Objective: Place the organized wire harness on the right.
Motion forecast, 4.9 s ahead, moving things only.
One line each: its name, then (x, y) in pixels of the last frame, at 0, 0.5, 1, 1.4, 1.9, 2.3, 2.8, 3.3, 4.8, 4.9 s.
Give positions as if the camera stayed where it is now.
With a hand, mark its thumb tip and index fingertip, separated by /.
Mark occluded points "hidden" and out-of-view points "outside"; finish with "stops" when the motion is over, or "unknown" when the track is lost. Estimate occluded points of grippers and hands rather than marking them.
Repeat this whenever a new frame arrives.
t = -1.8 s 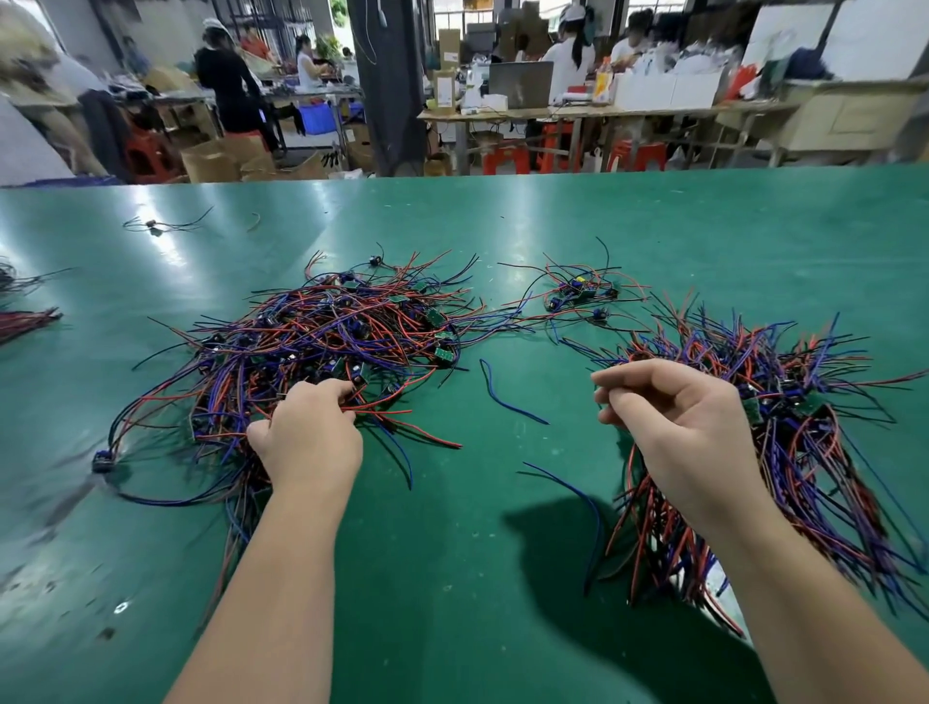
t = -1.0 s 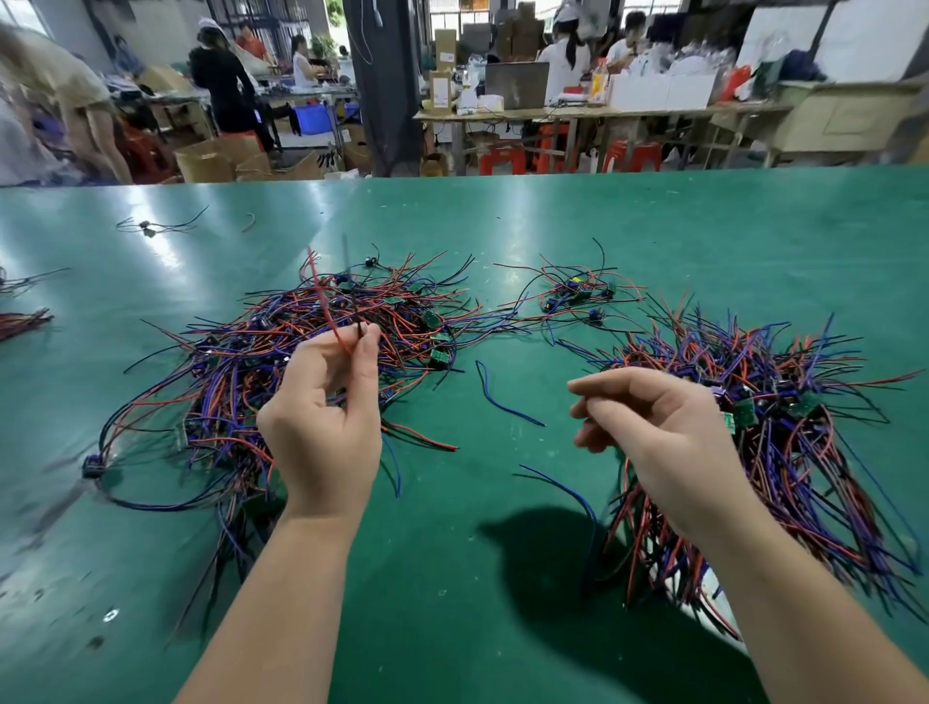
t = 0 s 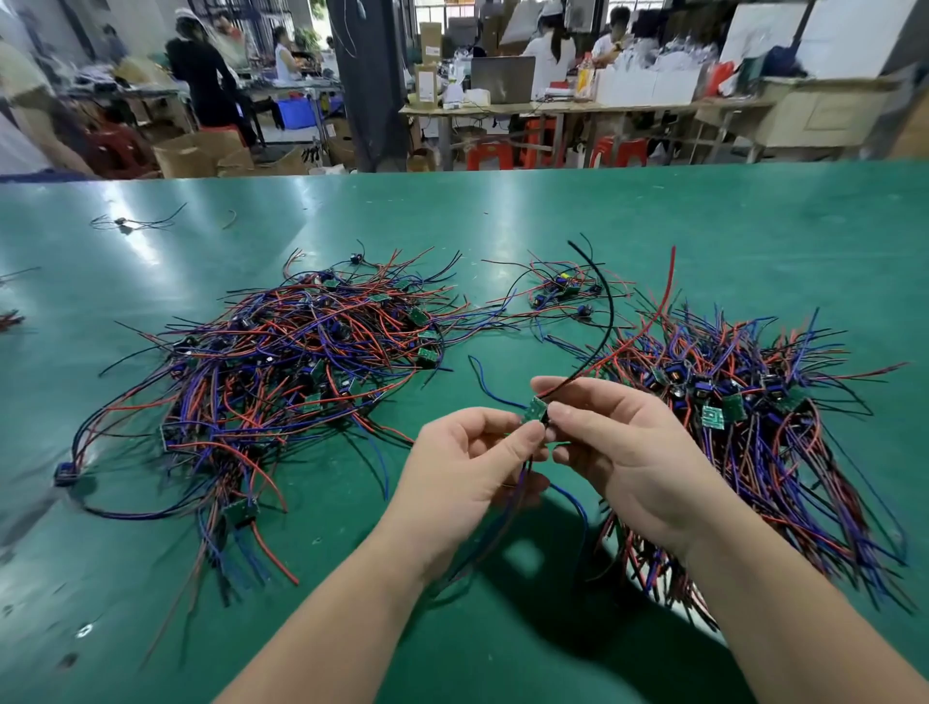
wire harness with small circuit board: (537, 412) (545, 439) (575, 483) (551, 450) (569, 486) (566, 496) (506, 397) (517, 402) (590, 544) (587, 545)
left hand: (540, 430)/(534, 433) (571, 455)/(551, 457) (575, 493)/(589, 516) (569, 468)/(562, 478) (572, 506)/(566, 520) (567, 514)/(591, 472) (524, 405)/(509, 402) (522, 402)/(519, 411) (606, 564)/(584, 543) (601, 569)/(582, 545)
right hand: (551, 415)/(531, 392) (532, 416)/(544, 430) (649, 351)/(651, 342) (597, 394)/(579, 380) (641, 355)/(628, 360) (666, 341)/(661, 339) (537, 455)/(531, 422) (568, 400)/(534, 376) (633, 360)/(646, 352) (650, 343)/(657, 351)

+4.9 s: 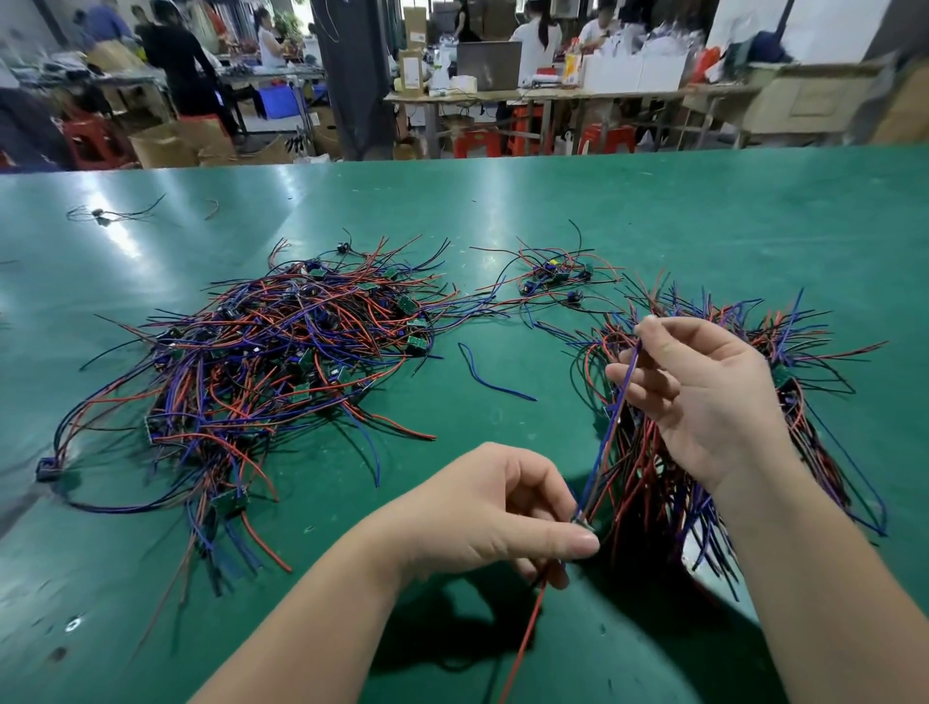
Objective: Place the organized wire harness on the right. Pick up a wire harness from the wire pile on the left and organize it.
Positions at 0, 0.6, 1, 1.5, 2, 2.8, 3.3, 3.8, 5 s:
wire harness with small circuit board: (578, 523) (527, 418) (693, 339) (669, 347) (669, 347) (669, 347) (669, 347) (669, 347) hidden
wire harness with small circuit board: hidden hidden hidden hidden hidden (324, 376) (483, 373) (543, 397) (550, 464)
left hand: (592, 546)/(572, 524) (517, 411)/(517, 427) (402, 418)/(381, 371) (338, 419)/(351, 364) (301, 370)/(289, 326) (366, 395)/(357, 385) (479, 378)/(474, 353) (530, 404)/(521, 385) (555, 464)/(545, 452)
right hand: (639, 323)/(645, 332) (510, 437)/(507, 406) (671, 336)/(692, 307) (653, 342)/(639, 317) (656, 344)/(640, 315) (625, 357)/(603, 338) (528, 383)/(505, 387) (545, 385)/(541, 381) (547, 401)/(555, 399)

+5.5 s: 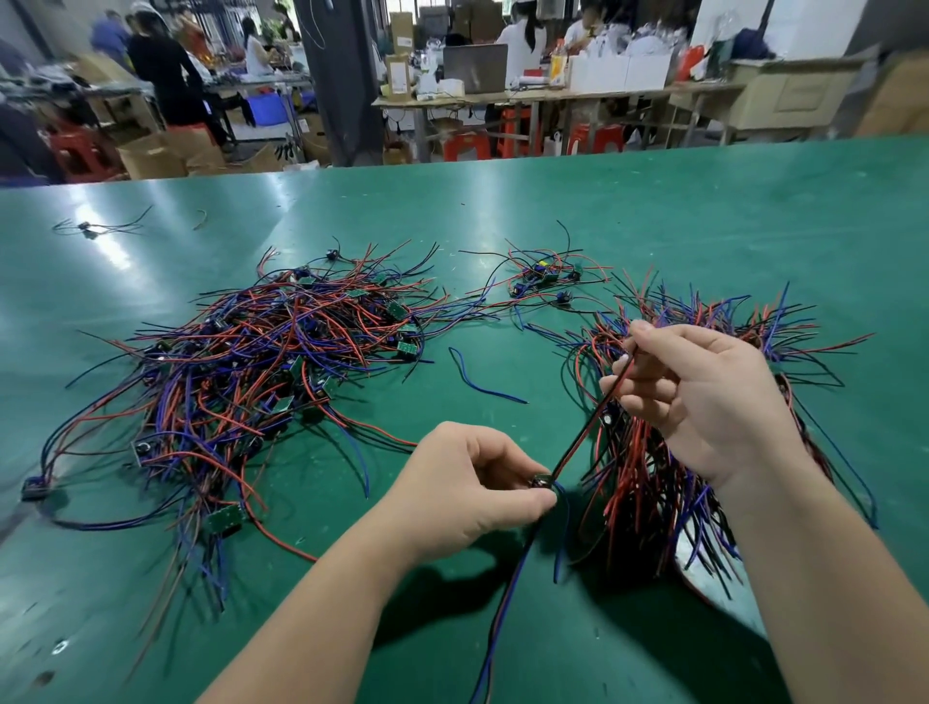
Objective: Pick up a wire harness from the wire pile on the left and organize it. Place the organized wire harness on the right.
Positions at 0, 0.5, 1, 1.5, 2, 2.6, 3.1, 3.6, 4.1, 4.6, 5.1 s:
wire harness with small circuit board: (541, 485) (558, 482) (473, 366) (535, 409) (530, 429) (525, 450) (518, 407) (653, 336) (559, 402) stops
wire harness with small circuit board: hidden hidden hidden hidden hidden hidden hidden (334, 403) (351, 368) (441, 362) (459, 360)
left hand: (558, 506)/(547, 491) (563, 499)/(562, 478) (466, 384)/(488, 373) (548, 438)/(531, 408) (550, 446)/(546, 458) (550, 453)/(528, 477) (460, 368)/(471, 425) (398, 423)/(372, 401) (362, 347)/(376, 334) (530, 453)/(552, 407) (505, 448)/(498, 420)
right hand: (628, 322)/(632, 346) (682, 298)/(630, 329) (530, 385)/(521, 361) (547, 380)/(529, 381) (523, 407)/(519, 416) (702, 292)/(658, 307) (513, 402)/(512, 387) (646, 335)/(642, 302) (566, 367)/(547, 355) (528, 425)/(503, 378) (567, 392)/(534, 346)

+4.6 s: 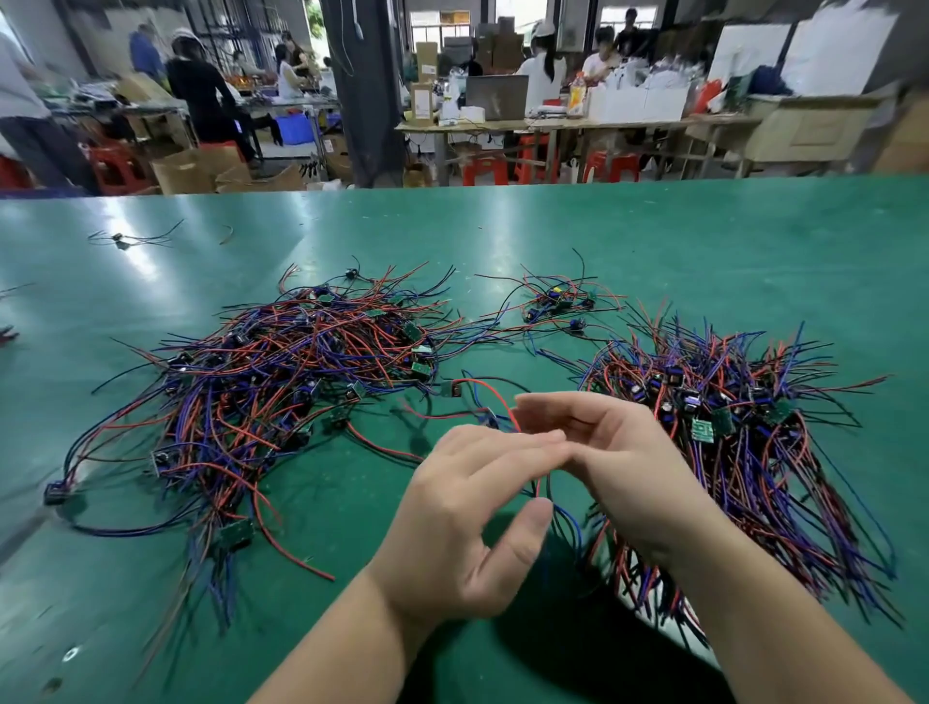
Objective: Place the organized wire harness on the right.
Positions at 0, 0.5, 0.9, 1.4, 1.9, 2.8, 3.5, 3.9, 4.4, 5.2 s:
wire harness with small circuit board: (456, 389) (473, 388) (497, 392) (526, 362) (547, 411) (583, 426) (532, 468) (551, 499) (532, 463) (519, 415)
wire harness with small circuit board: hidden (459, 480) (360, 456) (360, 469) stops
left hand: (541, 485)/(563, 440) (515, 477)/(508, 447) (425, 463)/(389, 443) (505, 435)/(509, 471) (521, 439)/(563, 464) (464, 389)/(504, 420) (549, 483)/(538, 492) (566, 526)/(534, 516) (535, 475)/(541, 463) (525, 444)/(505, 436)
right hand: (538, 455)/(516, 408) (578, 425)/(548, 378) (620, 404)/(595, 348) (659, 383)/(646, 317) (572, 415)/(591, 344) (583, 399)/(592, 407) (566, 423)/(561, 421) (651, 356)/(667, 357) (757, 351)/(735, 354) (554, 406)/(532, 402)

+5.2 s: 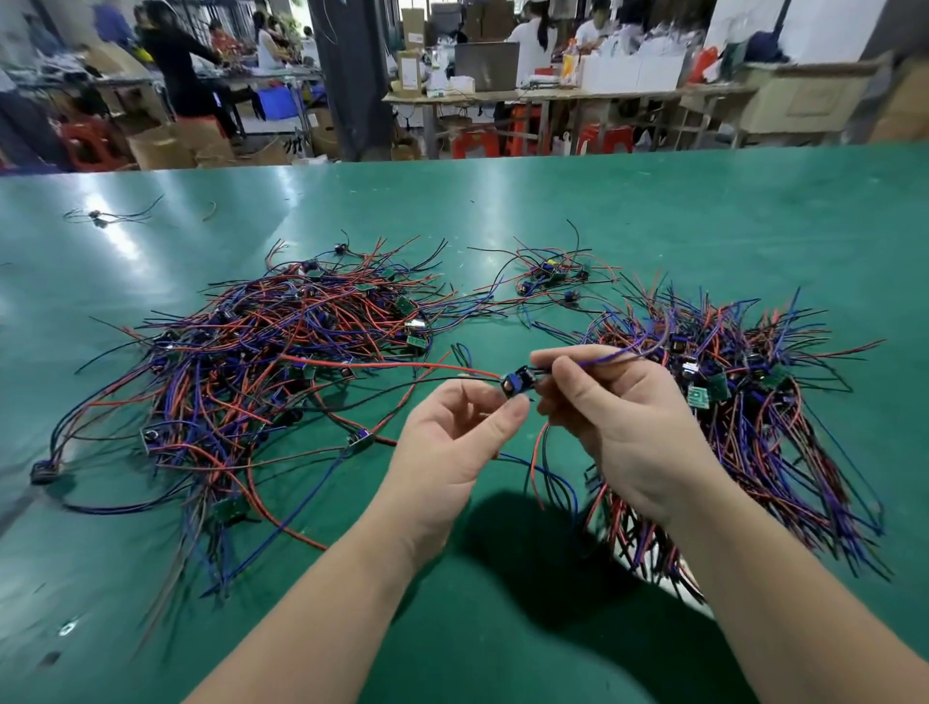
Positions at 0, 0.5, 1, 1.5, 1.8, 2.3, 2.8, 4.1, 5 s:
wire harness with small circuit board: (518, 380) (535, 423) (557, 465) (513, 453) (476, 399) (660, 333) hidden (574, 405) (574, 405)
wire harness with small circuit board: (360, 438) (360, 438) (360, 438) (360, 438) (360, 438) (359, 425) (480, 392) (470, 377) (557, 412)
left hand: (525, 409)/(504, 402) (544, 424)/(550, 435) (573, 472)/(563, 481) (535, 458)/(507, 465) (504, 394)/(483, 411) (392, 433)/(393, 402) (499, 398)/(468, 326) (474, 362)/(505, 365) (540, 423)/(550, 415)
right hand: (555, 370)/(532, 366) (537, 397)/(532, 391) (611, 344)/(628, 340) (666, 313)/(668, 345) (523, 399)/(544, 349) (654, 333)/(659, 294) (513, 406)/(494, 403) (672, 307)/(667, 320) (566, 387)/(548, 343)

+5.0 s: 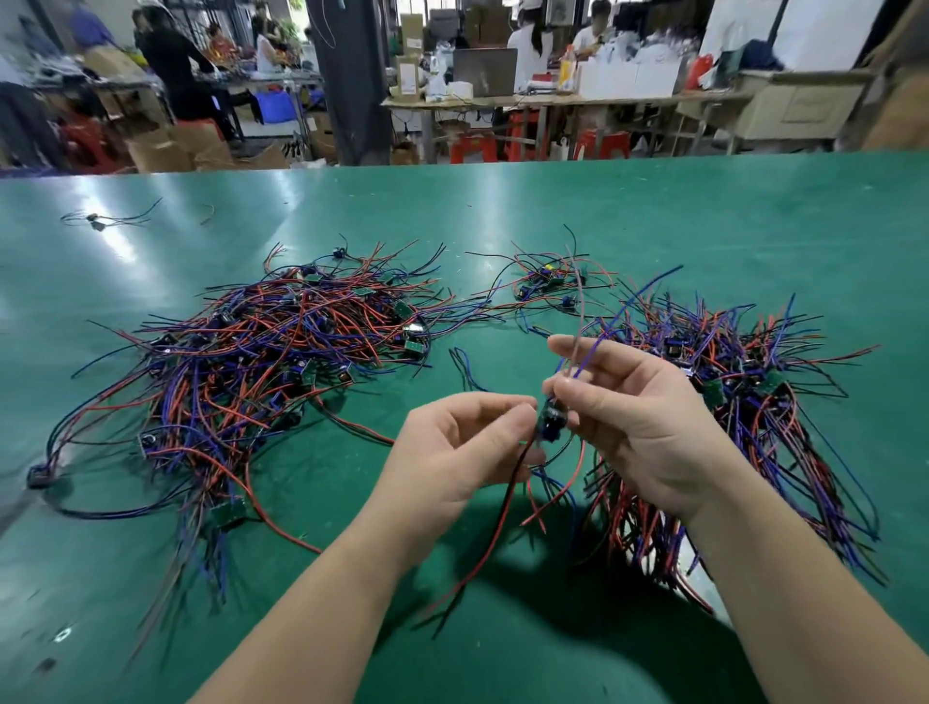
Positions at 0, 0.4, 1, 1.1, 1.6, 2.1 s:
wire harness with small circuit board: (552, 418) (527, 436) (577, 526) (568, 539) (576, 529) (510, 416)
left hand: (535, 428)/(545, 421) (554, 452)/(529, 453) (587, 548)/(569, 548) (583, 560)/(562, 557) (587, 547)/(573, 550) (522, 424)/(508, 450)
right hand: (561, 393)/(543, 349) (515, 420)/(515, 420) (609, 346)/(609, 350) (612, 347)/(610, 347) (654, 322)/(658, 301) (520, 442)/(510, 404)

